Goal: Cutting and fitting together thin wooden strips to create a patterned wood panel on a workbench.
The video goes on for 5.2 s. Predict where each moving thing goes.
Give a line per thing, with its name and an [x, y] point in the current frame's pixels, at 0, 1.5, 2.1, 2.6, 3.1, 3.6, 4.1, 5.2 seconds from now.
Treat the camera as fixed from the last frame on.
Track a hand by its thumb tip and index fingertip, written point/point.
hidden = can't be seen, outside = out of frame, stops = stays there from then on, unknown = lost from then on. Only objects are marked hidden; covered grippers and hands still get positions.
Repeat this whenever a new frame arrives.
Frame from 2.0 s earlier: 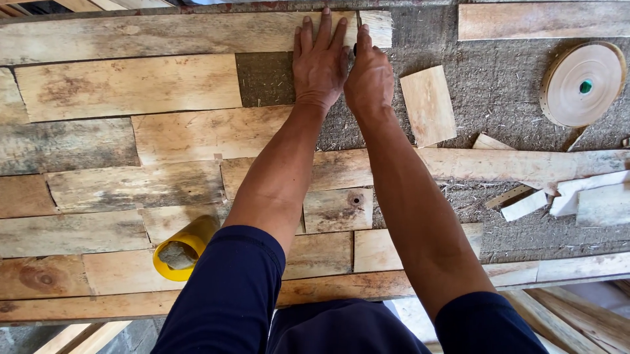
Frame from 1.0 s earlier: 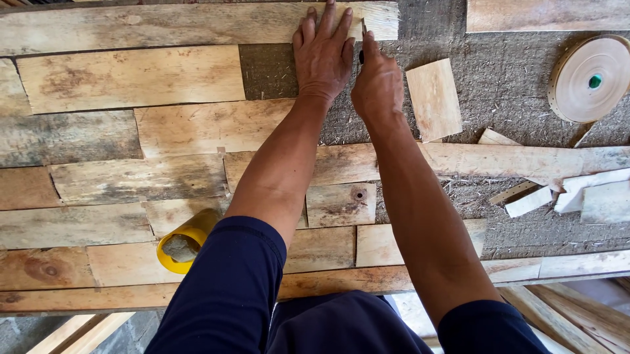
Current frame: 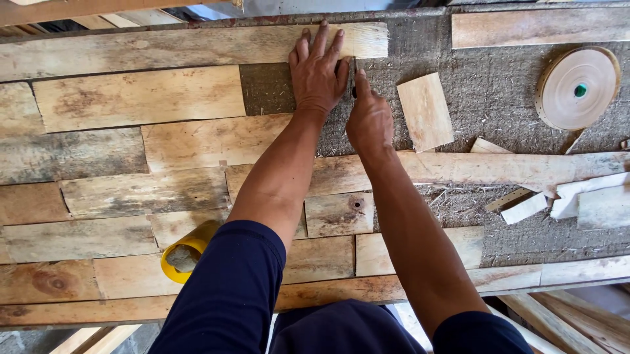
red utility knife: [355, 84] [355, 54] [356, 58] [355, 77] [363, 75] [355, 53] [354, 53] [367, 125]
right hand: [366, 109]/[364, 70] [357, 67]/[363, 39] [361, 75]/[360, 46] [363, 93]/[358, 67] [365, 88]/[364, 63] [358, 63]/[360, 39] [356, 63]/[359, 38] [369, 139]/[373, 129]

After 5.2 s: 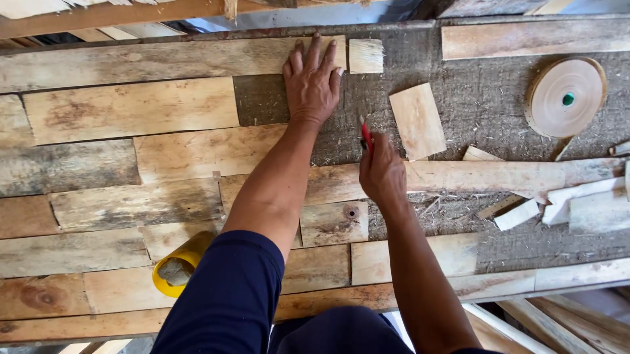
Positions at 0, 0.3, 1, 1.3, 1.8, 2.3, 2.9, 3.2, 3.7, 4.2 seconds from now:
red utility knife: [365, 134] [360, 196] [358, 219] stops
small square wood offcut: [366, 56] [366, 56] [366, 56] [362, 59] [478, 170] [476, 198] stops
wood strip with reddish-brown end: [484, 177] [484, 177] [484, 177] [484, 177] [484, 177] [480, 177] [510, 172] [516, 159] [497, 93] [455, 51]
left hand: [338, 68]/[331, 40] [340, 68]/[333, 39] [340, 69]/[332, 42] [339, 69]/[332, 41] [334, 68]/[328, 40] [333, 67]/[323, 41] [332, 69]/[321, 43] [331, 69]/[321, 43] [330, 68]/[323, 40] [326, 70]/[318, 40]
right hand: [367, 147]/[372, 138] [367, 197]/[372, 188] [375, 71]/[374, 37] [370, 73]/[365, 37] [458, 183]/[491, 156] [465, 191]/[474, 158] [484, 164]/[519, 167] [491, 155]/[530, 156] [495, 107]/[521, 89] [456, 64]/[458, 35]

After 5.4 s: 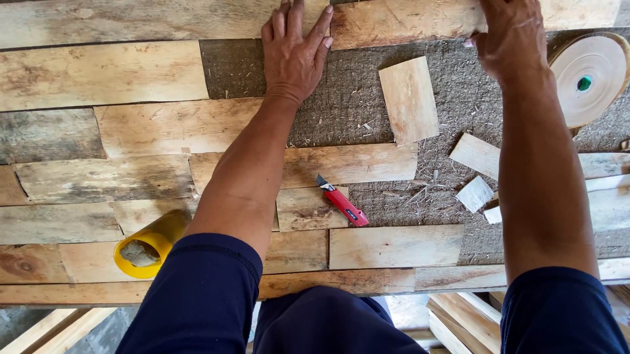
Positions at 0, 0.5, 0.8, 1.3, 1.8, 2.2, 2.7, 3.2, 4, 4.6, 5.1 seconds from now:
red utility knife: [343, 203] [343, 203] [343, 203] [343, 203] [343, 203] [343, 203] [343, 203] [324, 201] [449, 171] [526, 212] [448, 87]
wood strip with reddish-brown end: [471, 18] [470, 19] [468, 23] [467, 21] [463, 27] [472, 30] [473, 39] [482, 48] stops
short wide wood piece: [408, 100] [408, 100] [408, 100] [408, 100] [408, 100] [408, 100] [408, 100] [408, 100] [412, 139] [489, 185] [489, 185]
left hand: [328, 36]/[329, 5] [334, 39]/[331, 6] [337, 40]/[335, 7] [337, 40]/[335, 7] [338, 42]/[333, 6] [368, 52]/[370, 30] [435, 74]/[434, 25] [430, 76]/[437, 28] [419, 92]/[439, 34] [428, 70]/[441, 31] [423, 69]/[433, 30]
right hand: [471, 38]/outside [469, 40]/outside [466, 43]/outside [456, 51]/outside [452, 47]/[457, 1] [450, 46]/outside [452, 53]/[466, 2] [327, 207]/[346, 187] [436, 165]/[448, 177] [500, 207]/[530, 213] [447, 105]/[471, 74]

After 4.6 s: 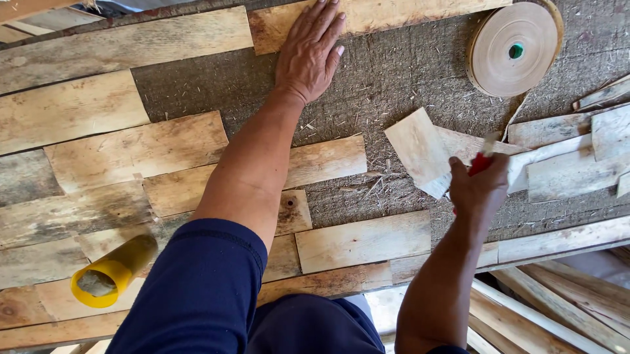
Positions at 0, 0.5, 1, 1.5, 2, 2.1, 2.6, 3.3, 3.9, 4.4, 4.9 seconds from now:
red utility knife: [481, 161] [367, 59] [356, 29] [351, 28] [348, 29] [348, 29] [349, 28] [353, 41] [355, 57] [355, 65] [354, 30]
left hand: [342, 46]/[342, 9] [336, 46]/[335, 10] [337, 52]/[334, 13] [335, 50]/[339, 14] [333, 50]/[336, 12] [333, 50]/[337, 13] [334, 52]/[338, 18] [333, 46]/[339, 14] [332, 51]/[341, 19] stops
right hand: [452, 161]/[481, 159] [365, 73]/[379, 39] [355, 44]/[364, 14] [352, 36]/[355, 7] [353, 39]/[354, 12] [353, 39]/[354, 14] [355, 38]/[355, 5] [358, 50]/[358, 22] [362, 73]/[361, 45] [359, 81]/[359, 49] [359, 41]/[358, 15]

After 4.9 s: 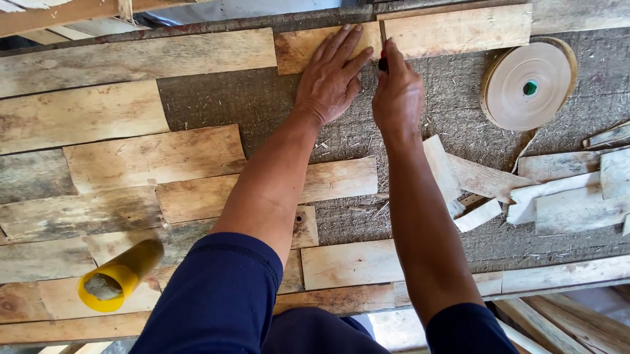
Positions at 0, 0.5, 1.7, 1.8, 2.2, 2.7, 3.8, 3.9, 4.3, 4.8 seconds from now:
red utility knife: [383, 55] [380, 53] [383, 75] [385, 76] [390, 95] [382, 57] [383, 46] [384, 53] [385, 68] [381, 95]
right hand: [388, 68]/[390, 44] [386, 64]/[385, 38] [390, 95]/[385, 73] [389, 95]/[389, 73] [391, 114]/[392, 92] [386, 71]/[388, 46] [396, 69]/[390, 53] [392, 76]/[385, 57] [388, 92]/[385, 68] [382, 111]/[383, 88]

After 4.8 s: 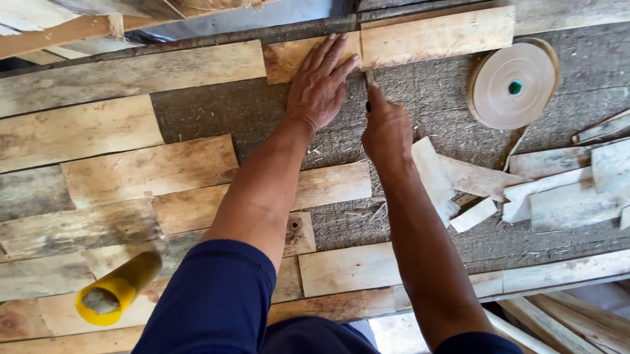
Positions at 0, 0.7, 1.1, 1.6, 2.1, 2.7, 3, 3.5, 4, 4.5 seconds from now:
red utility knife: [369, 98] [397, 181] stops
wood strip with reddish-brown end: [387, 44] [387, 44] [387, 44] [387, 44] [387, 44] [387, 44] [387, 44] [387, 44] [289, 68] [300, 56]
medium pale wood offcut: hidden hidden [441, 22] [458, 22] [458, 226] [422, 257] stops
long pinkish-grey wood strip: [563, 15] [563, 15] [563, 15] [563, 15] [563, 15] [483, 17] [483, 14] [475, 23] stops
left hand: [343, 79]/[357, 51] [356, 78]/[366, 48] [351, 80]/[361, 54] [351, 78]/[363, 54] [350, 74]/[348, 41] [341, 79]/[346, 48] [340, 77]/[347, 49] [312, 71]/[304, 56] [276, 80]/[270, 60] [272, 76]/[268, 53]
right hand: [371, 114]/[371, 91] [496, 55]/[491, 60] [530, 18]/[533, 7] [552, 18]/[548, 9] [513, 174]/[512, 171] [367, 72]/[369, 24] [367, 65]/[358, 30] [365, 64]/[359, 31] [363, 63]/[360, 31] [364, 58]/[361, 28]

